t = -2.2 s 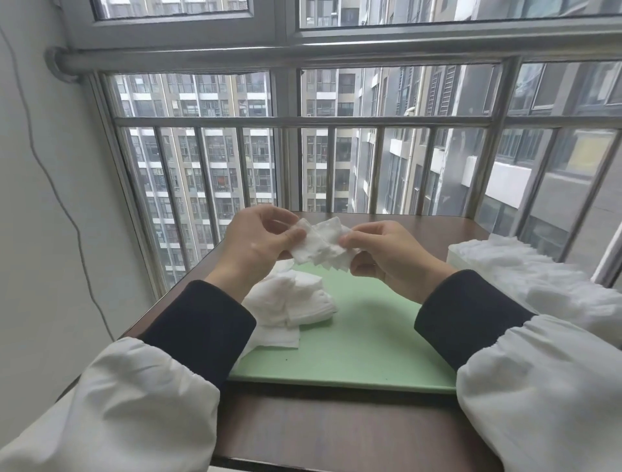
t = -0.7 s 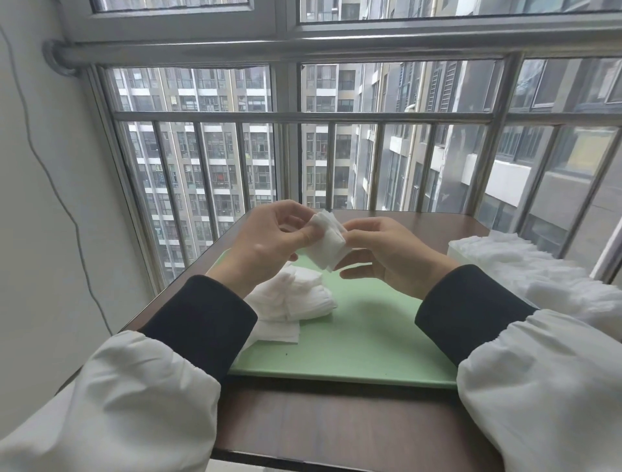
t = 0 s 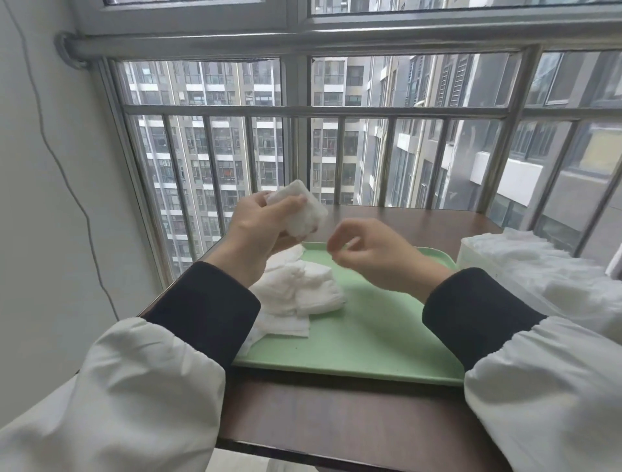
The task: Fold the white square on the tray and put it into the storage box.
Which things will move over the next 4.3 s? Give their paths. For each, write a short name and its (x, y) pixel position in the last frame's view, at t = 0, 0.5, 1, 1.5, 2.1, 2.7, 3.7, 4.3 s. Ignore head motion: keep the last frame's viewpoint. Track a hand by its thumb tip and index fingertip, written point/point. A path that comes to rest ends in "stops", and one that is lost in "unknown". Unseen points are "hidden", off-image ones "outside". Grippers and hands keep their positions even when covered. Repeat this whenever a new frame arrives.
stack of white cotton pads: (299, 209) (299, 211) (314, 227) (336, 234) (342, 226) (574, 201) (561, 287) (548, 297)
left hand: (305, 197)/(297, 198) (304, 200)/(296, 201) (326, 223)/(319, 221) (331, 218)/(344, 225) (349, 228)/(348, 222) (510, 240)/(485, 220) (530, 286)/(496, 231) (519, 285)/(494, 237)
right hand: (332, 251)/(327, 249) (314, 265)/(313, 264) (345, 219)/(339, 215) (341, 220)/(345, 218) (339, 208)/(344, 198) (568, 210)/(551, 189) (575, 294)/(555, 289) (540, 299)/(558, 294)

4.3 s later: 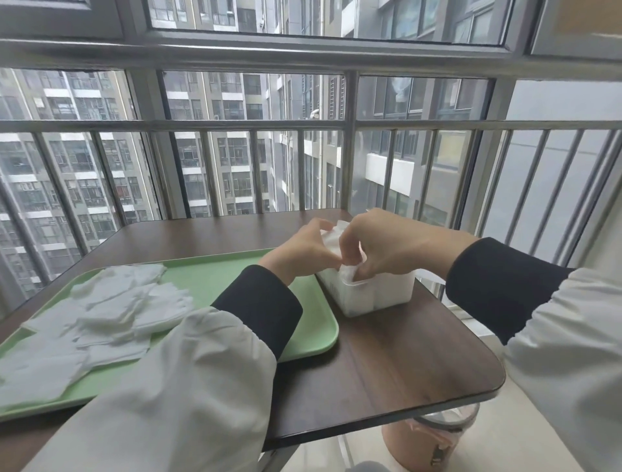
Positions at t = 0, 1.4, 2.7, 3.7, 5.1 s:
stack of white cotton pads: hidden (168, 307) (160, 262) (148, 266) (227, 251)
left hand: (346, 266)/(331, 230) (93, 297)/(148, 272) (114, 227)/(116, 237) (148, 248)/(137, 237) (214, 318)/(206, 306)
right hand: (349, 276)/(352, 269) (167, 289)/(167, 288) (174, 253)/(172, 257) (152, 254)/(160, 254) (228, 245)/(230, 241)

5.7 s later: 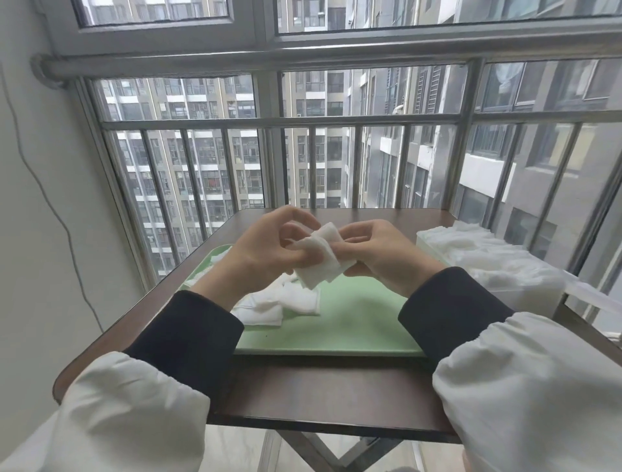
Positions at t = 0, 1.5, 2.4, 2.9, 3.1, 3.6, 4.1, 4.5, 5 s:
stack of white cotton pads: (324, 253) (341, 232) (322, 254) (319, 253) (322, 256) (317, 250) (347, 247) (479, 199) (536, 219)
left hand: (322, 257)/(319, 231) (305, 297)/(317, 272) (317, 252)/(313, 224) (322, 251)/(308, 215) (320, 251)/(309, 221) (312, 242)/(301, 221) (337, 219)/(319, 205) (437, 235)/(421, 228) (494, 278)/(478, 217)
right hand: (323, 248)/(323, 245) (337, 229)/(339, 222) (324, 254)/(325, 244) (320, 241)/(317, 241) (316, 268)/(321, 248) (312, 252)/(311, 229) (333, 245)/(338, 235) (481, 197)/(477, 183) (535, 216)/(530, 205)

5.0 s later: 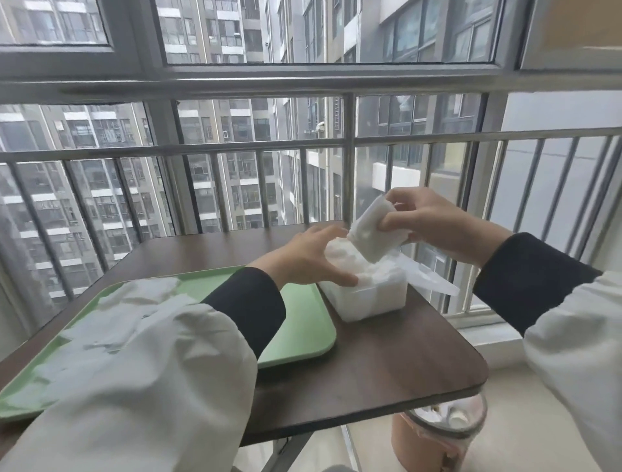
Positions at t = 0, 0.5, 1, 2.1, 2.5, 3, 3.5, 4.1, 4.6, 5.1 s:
stack of white cotton pads: (377, 230) (362, 252) (355, 271) hidden hidden hidden hidden hidden hidden hidden
stack of white cotton pads: hidden hidden hidden hidden (144, 291) (151, 291) (146, 276) (156, 259) (150, 266) (106, 251)
left hand: (358, 281)/(348, 230) (361, 291)/(347, 245) (346, 277)/(335, 247) (249, 273)/(248, 255) (103, 294)/(123, 286) (142, 302)/(156, 271) (157, 277)/(151, 273) (155, 252)/(156, 246) (160, 261)/(163, 256) (115, 246)/(115, 241)
right hand: (374, 228)/(374, 218) (367, 250)/(351, 244) (365, 267)/(349, 262) (239, 265)/(232, 267) (187, 279)/(169, 288) (184, 307)/(175, 293) (197, 278)/(190, 263) (187, 265)/(192, 248) (168, 254)/(172, 253) (155, 291)/(145, 292)

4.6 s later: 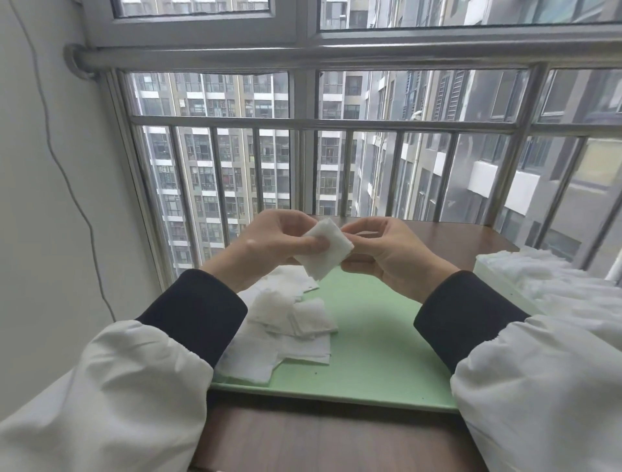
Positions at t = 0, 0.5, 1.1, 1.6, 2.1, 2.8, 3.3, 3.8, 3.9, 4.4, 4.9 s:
stack of white cotton pads: (325, 248) (272, 223) (274, 229) (290, 231) (307, 241) (305, 242) (218, 215) (230, 220) (233, 219) (284, 230) (297, 248)
left hand: (328, 243)/(326, 238) (273, 218)/(273, 213) (273, 223)/(273, 214) (292, 230)/(300, 228) (298, 244)/(313, 232) (318, 231)/(320, 235) (221, 208)/(217, 205) (227, 216)/(229, 216) (230, 215)/(232, 213) (287, 226)/(288, 216) (302, 243)/(302, 234)
right hand: (337, 237)/(336, 236) (304, 273)/(296, 272) (283, 281)/(280, 259) (333, 253)/(330, 240) (313, 247)/(313, 252) (311, 249)/(320, 248) (258, 256)/(256, 251) (253, 268)/(254, 267) (256, 257)/(264, 254) (337, 259)/(341, 258) (351, 265)/(344, 261)

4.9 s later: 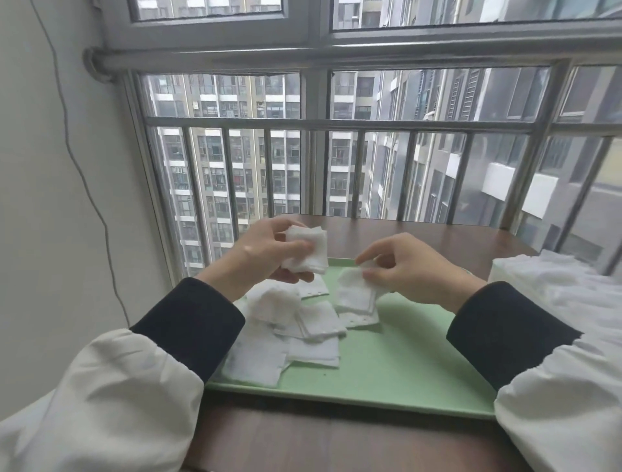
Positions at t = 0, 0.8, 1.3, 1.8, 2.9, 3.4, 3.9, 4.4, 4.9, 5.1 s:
stack of white cotton pads: (307, 249) (313, 251) (338, 264) (336, 271) (311, 249) (326, 262) (335, 269) (329, 264) (340, 268) (340, 270)
left hand: (312, 244)/(312, 235) (314, 242)/(314, 238) (338, 245)/(351, 247) (342, 253)/(352, 254) (310, 242)/(314, 232) (321, 257)/(318, 237) (334, 251)/(340, 266) (327, 266)/(333, 251) (347, 270)/(349, 257) (340, 268)/(350, 259)
right hand: (362, 267)/(354, 263) (374, 214)/(358, 206) (349, 245)/(342, 216) (337, 253)/(349, 218) (348, 275)/(349, 260) (349, 272)/(342, 263) (349, 271)/(351, 255) (368, 227)/(366, 225) (347, 258)/(350, 242) (344, 262)/(349, 244)

